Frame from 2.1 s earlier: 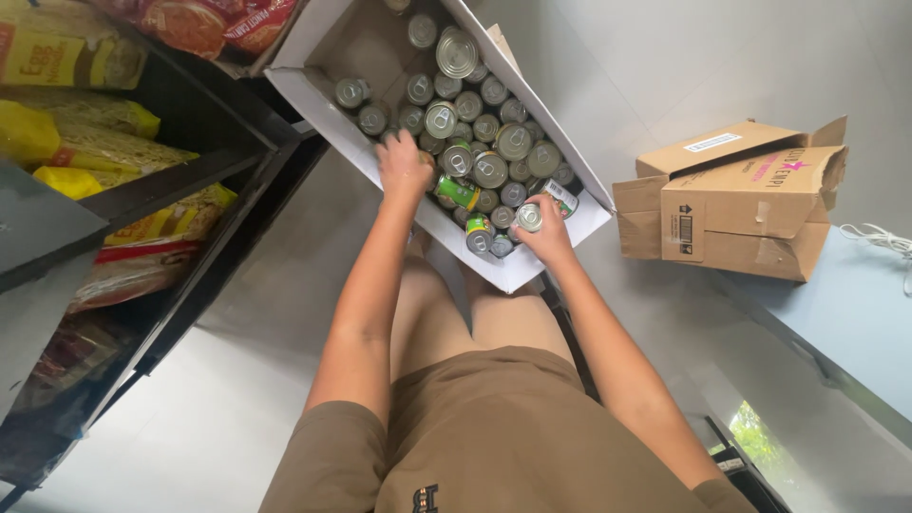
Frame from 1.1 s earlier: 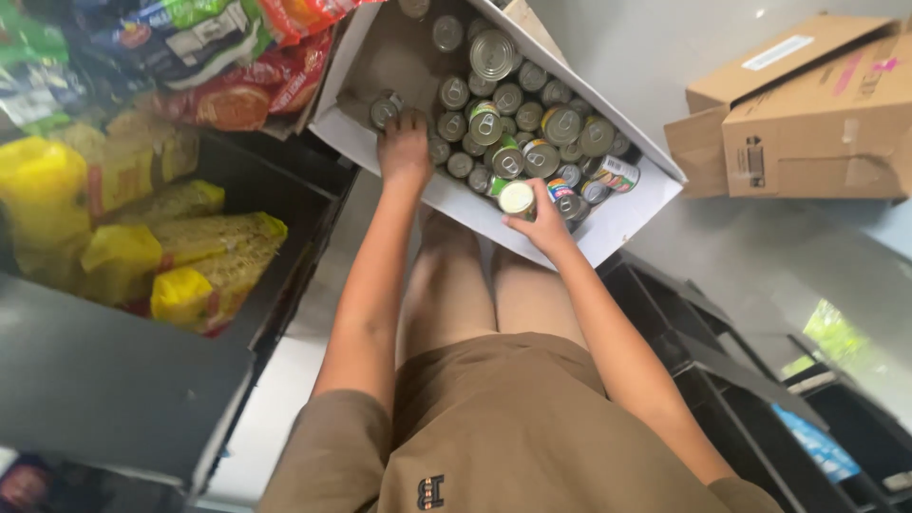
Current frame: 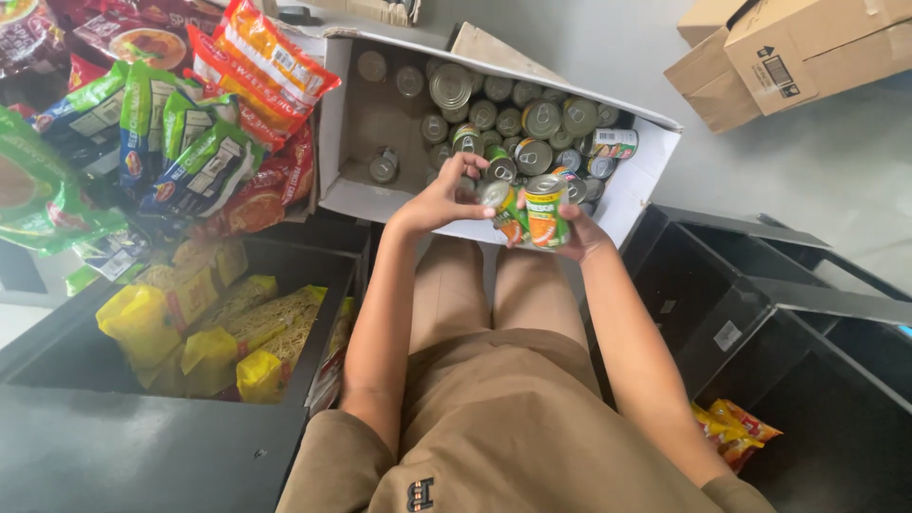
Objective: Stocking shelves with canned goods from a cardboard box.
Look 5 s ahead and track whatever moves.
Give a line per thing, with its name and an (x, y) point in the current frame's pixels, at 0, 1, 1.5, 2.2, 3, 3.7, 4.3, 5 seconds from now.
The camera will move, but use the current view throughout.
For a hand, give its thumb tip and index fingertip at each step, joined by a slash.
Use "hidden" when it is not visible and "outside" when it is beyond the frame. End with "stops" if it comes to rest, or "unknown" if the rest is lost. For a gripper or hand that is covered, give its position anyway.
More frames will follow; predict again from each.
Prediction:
green Fresca tuna can: (544, 211) (531, 251) (487, 344) (523, 288) (570, 110) (583, 122) (574, 115) (576, 110)
green Fresca tuna can: (504, 208) (501, 234) (479, 311) (500, 264) (525, 143) (542, 143) stops
left hand: (491, 211)/(489, 167) (456, 171)/(423, 120) (450, 319)/(441, 268) (445, 233)/(425, 208) (449, 109)/(417, 61) (399, 85)/(395, 80) (437, 106)/(413, 70) (420, 112)/(411, 84)
right hand: (563, 207)/(519, 202) (557, 229)/(520, 220) (530, 305)/(499, 293) (546, 255)/(511, 245) (590, 141)/(548, 134) (604, 142)/(564, 134) (594, 137)/(558, 132) (600, 136)/(564, 132)

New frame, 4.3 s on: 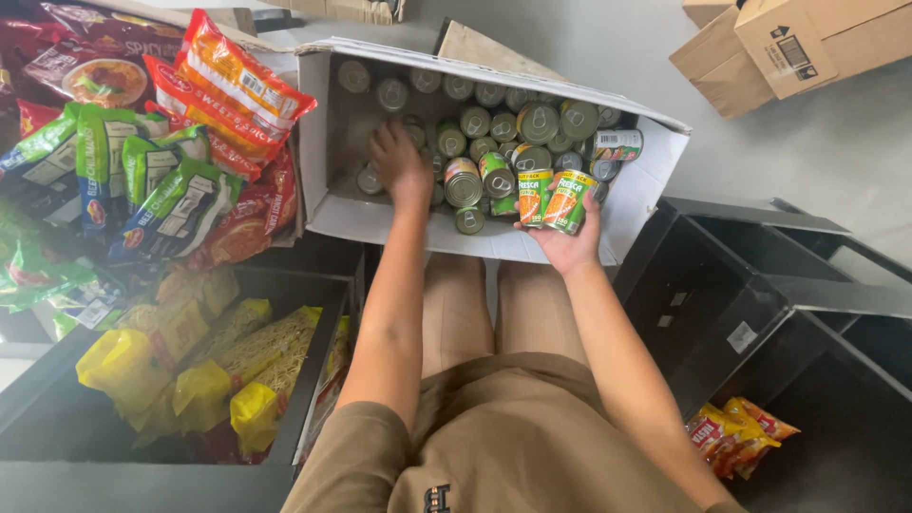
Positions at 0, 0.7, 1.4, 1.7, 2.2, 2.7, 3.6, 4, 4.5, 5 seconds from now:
green Fresca tuna can: (569, 201) (573, 199) (565, 203) (567, 205) (583, 201) (587, 195) (598, 186) (581, 217) (403, 386) (316, 467)
green Fresca tuna can: (534, 197) (540, 196) (542, 198) (543, 201) (554, 201) (556, 197) (567, 191) (541, 225) (383, 380) (317, 465)
wide orange-label can: (462, 181) (462, 181) (462, 181) (462, 181) (462, 181) (425, 163) (426, 173) (375, 288) (307, 432) (312, 484)
left hand: (430, 153)/(403, 121) (413, 158)/(402, 131) (425, 195)/(421, 167) (430, 207)/(433, 165) (416, 153)/(409, 127) (433, 162)/(409, 114) (446, 175)/(419, 159) (394, 282)/(385, 224) (306, 387)/(312, 365) (310, 461)/(311, 434)
right hand: (593, 193)/(555, 183) (598, 190)/(561, 182) (565, 196)/(556, 184) (571, 195)/(556, 187) (594, 191)/(573, 180) (598, 185)/(578, 177) (611, 177)/(583, 167) (597, 213)/(561, 195) (401, 393)/(393, 371) (301, 468)/(303, 457)

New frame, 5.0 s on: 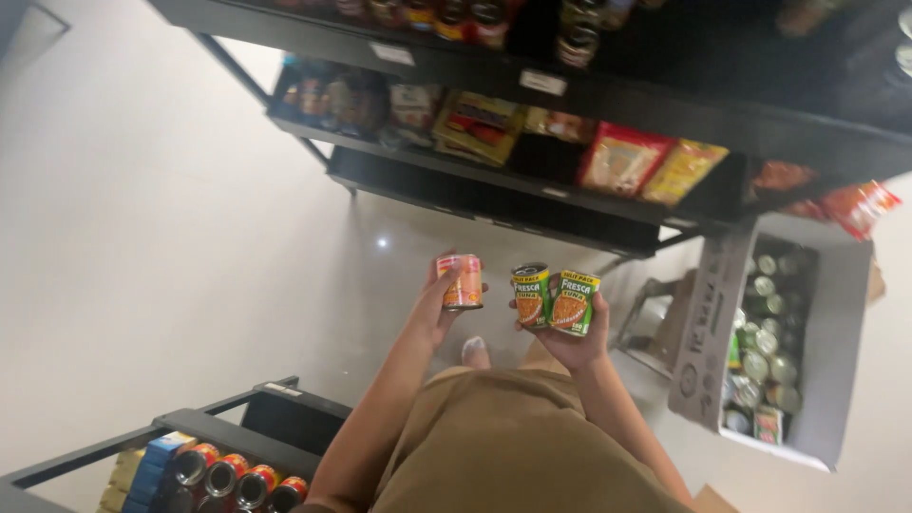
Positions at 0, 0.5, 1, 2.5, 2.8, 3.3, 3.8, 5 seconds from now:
green Fresca tuna can: (574, 304) (455, 212) (352, 114) (290, 126) (292, 117) (299, 116) (309, 124) (309, 131)
green Fresca tuna can: (532, 295) (415, 217) (318, 127) (265, 114) (267, 106) (272, 104) (282, 113) (282, 123)
wide orange-label can: (459, 282) (301, 203) (194, 87) outside outside outside outside outside
left hand: (454, 264)/(457, 252) (298, 188)/(308, 180) (238, 101)/(190, 77) outside outside outside outside outside
right hand: (602, 292)/(551, 277) (471, 195)/(434, 204) (359, 92)/(334, 111) (298, 118)/(286, 111) (300, 109)/(288, 102) (303, 102)/(294, 96) (315, 111)/(303, 109) (315, 121)/(302, 117)

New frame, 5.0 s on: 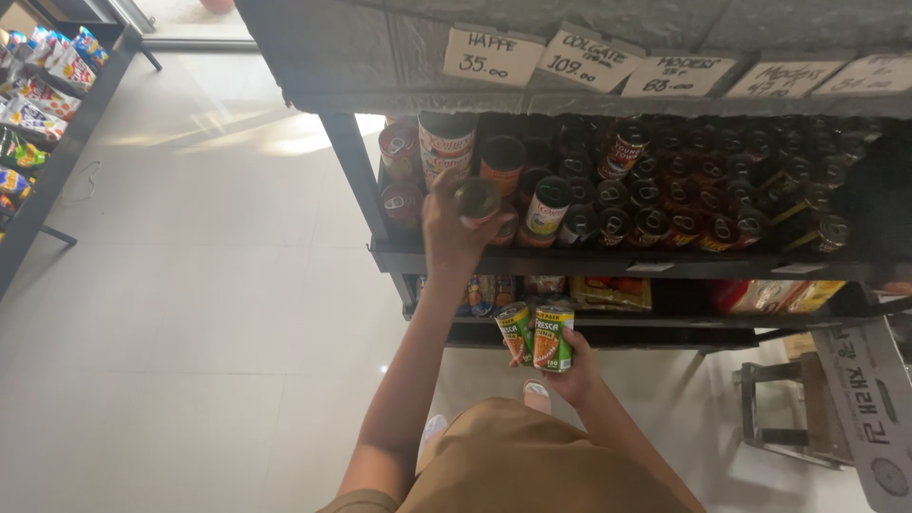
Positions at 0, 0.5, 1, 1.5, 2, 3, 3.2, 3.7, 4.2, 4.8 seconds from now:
green Fresca tuna can: (553, 336) (565, 335) (613, 326) (688, 372) (799, 412) outside outside (910, 198) (911, 191) (910, 166)
green Fresca tuna can: (514, 332) (528, 327) (570, 312) (642, 352) (766, 383) outside outside (849, 198) (859, 198) (862, 198)
wide orange-label can: (477, 204) (499, 204) (505, 202) (575, 173) stops
left hand: (506, 214)/(455, 170) (511, 232)/(475, 194) (514, 236)/(478, 194) (619, 338)/(624, 337) (772, 369)/(747, 351) outside outside (858, 217)/(843, 179) (867, 217)/(849, 173) (870, 217)/(850, 172)
right hand: (567, 328)/(531, 322) (589, 326)/(544, 315) (647, 318)/(588, 287) (726, 367)/(674, 343) (832, 415)/(791, 386) outside outside outside outside outside

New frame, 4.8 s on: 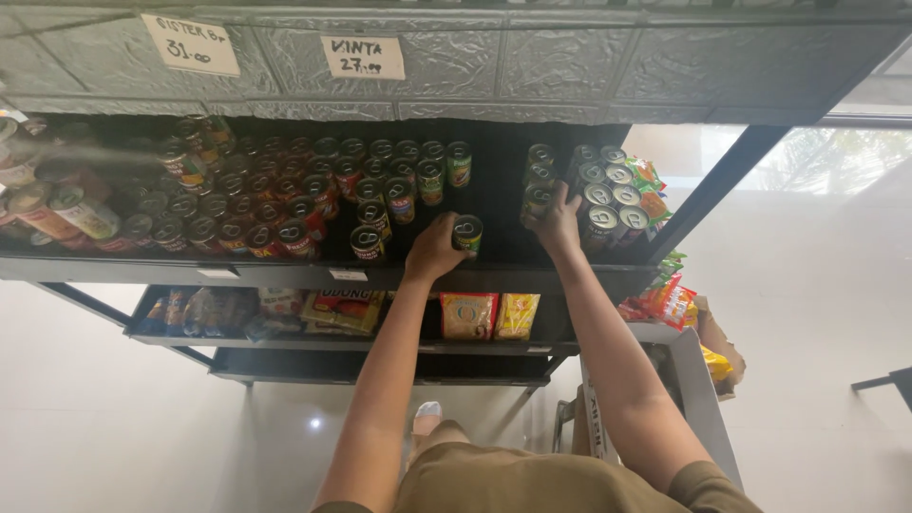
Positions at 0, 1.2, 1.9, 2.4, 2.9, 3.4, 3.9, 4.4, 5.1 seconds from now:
green Fresca tuna can: (536, 205) (535, 200) (538, 197) (538, 197) (538, 197) (538, 197) (552, 206) (557, 207) (551, 214)
green Fresca tuna can: (466, 235) (465, 232) (468, 219) (465, 215) (468, 219) (466, 226) (474, 227) (537, 241) (546, 228)
left hand: (473, 253)/(454, 211) (474, 248)/(454, 209) (477, 236)/(454, 196) (473, 231)/(449, 191) (478, 236)/(454, 196) (476, 241)/(453, 202) (485, 243)/(466, 206) (541, 257)/(533, 224) (552, 245)/(523, 214)
right hand: (526, 216)/(557, 183) (533, 211)/(543, 176) (539, 145)/(559, 109) (542, 135)/(557, 123) (539, 154)/(547, 134) (552, 170)/(554, 157) (544, 209)/(547, 173) (561, 222)/(549, 188) (569, 266)/(569, 250)

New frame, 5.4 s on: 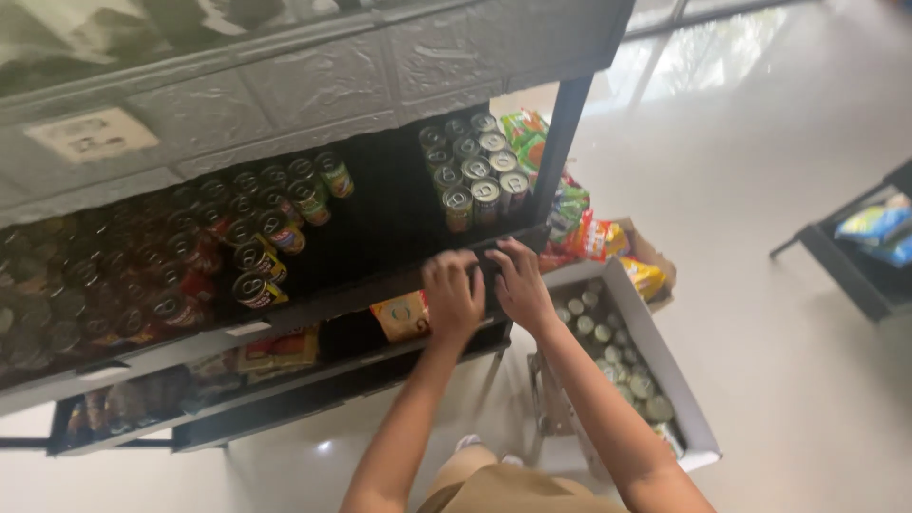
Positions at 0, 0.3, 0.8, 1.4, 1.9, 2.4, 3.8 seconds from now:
green Fresca tuna can: hidden (594, 388) (594, 388) (594, 388) (599, 404) (654, 413) (514, 364)
green and red label can: hidden hidden hidden hidden (605, 385) (615, 379) (552, 348)
left hand: (479, 272)/(470, 255) (482, 433)/(496, 409) (496, 439)/(505, 419) (610, 412)/(617, 403) (606, 420)/(616, 410) (657, 429)/(655, 398) (536, 361)/(529, 341)
right hand: (500, 277)/(492, 252) (564, 422)/(555, 395) (610, 493)/(616, 471) (699, 470)/(693, 456) (710, 456)/(702, 448) (631, 393)/(626, 364) (576, 325)/(573, 332)

